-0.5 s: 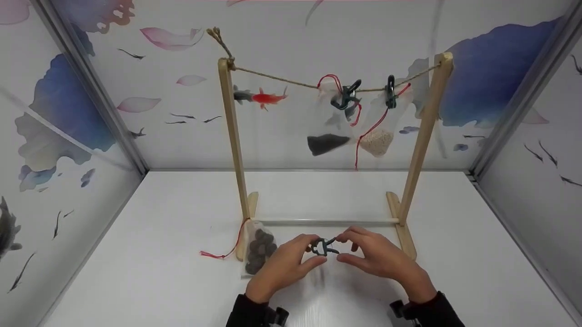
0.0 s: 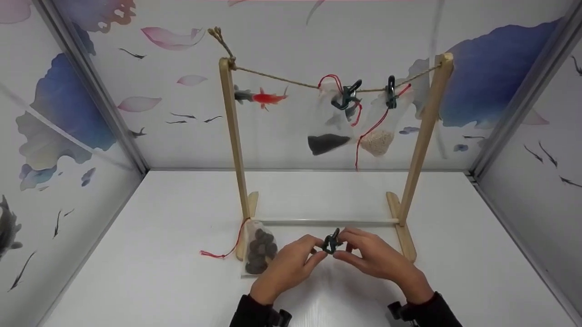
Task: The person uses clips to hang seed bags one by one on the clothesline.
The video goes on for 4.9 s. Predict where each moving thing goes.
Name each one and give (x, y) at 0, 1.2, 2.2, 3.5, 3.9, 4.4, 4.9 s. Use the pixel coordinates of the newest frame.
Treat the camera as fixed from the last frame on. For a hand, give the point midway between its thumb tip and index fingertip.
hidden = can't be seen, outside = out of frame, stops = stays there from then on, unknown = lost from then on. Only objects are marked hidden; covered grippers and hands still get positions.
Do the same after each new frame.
left hand: (330, 249) (328, 246) (319, 232) (254, 228) (251, 234) (254, 237) (259, 239)

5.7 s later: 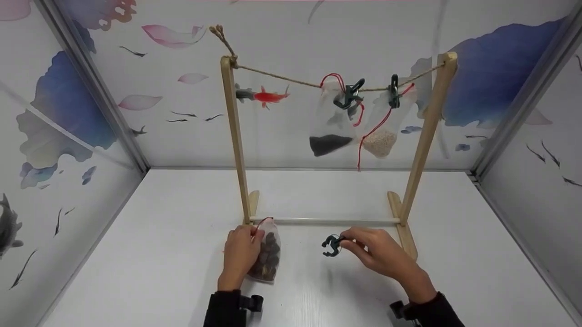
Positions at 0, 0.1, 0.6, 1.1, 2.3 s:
dark green plastic clip: (333, 244) (333, 244) (332, 246) (332, 238) (301, 77)
mesh bag of large brown seeds with red drawstring: (266, 253) (266, 251) (270, 244) (282, 240) (282, 122)
left hand: (265, 234) (266, 232) (270, 225) (286, 225) (283, 98)
right hand: (344, 245) (345, 244) (344, 245) (344, 235) (314, 82)

